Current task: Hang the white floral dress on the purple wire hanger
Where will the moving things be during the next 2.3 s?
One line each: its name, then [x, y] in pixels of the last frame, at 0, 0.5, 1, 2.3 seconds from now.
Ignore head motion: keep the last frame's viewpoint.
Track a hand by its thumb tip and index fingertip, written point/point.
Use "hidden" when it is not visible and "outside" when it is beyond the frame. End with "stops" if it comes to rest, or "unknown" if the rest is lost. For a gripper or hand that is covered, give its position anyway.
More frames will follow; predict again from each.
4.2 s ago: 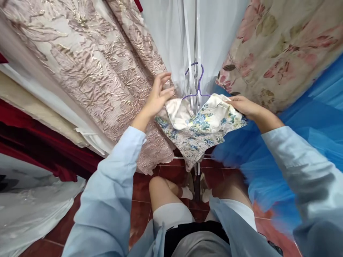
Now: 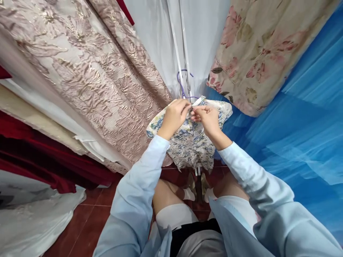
white dress with blue floral print: [192, 137] [185, 129] [194, 147] [187, 139]
left hand: [191, 106]/[191, 108] [142, 98]/[142, 99] [176, 139]/[177, 141] [149, 119]/[149, 119]
right hand: [192, 107]/[194, 109] [189, 137]/[190, 137] [190, 158]/[192, 149] [207, 107]/[209, 105]

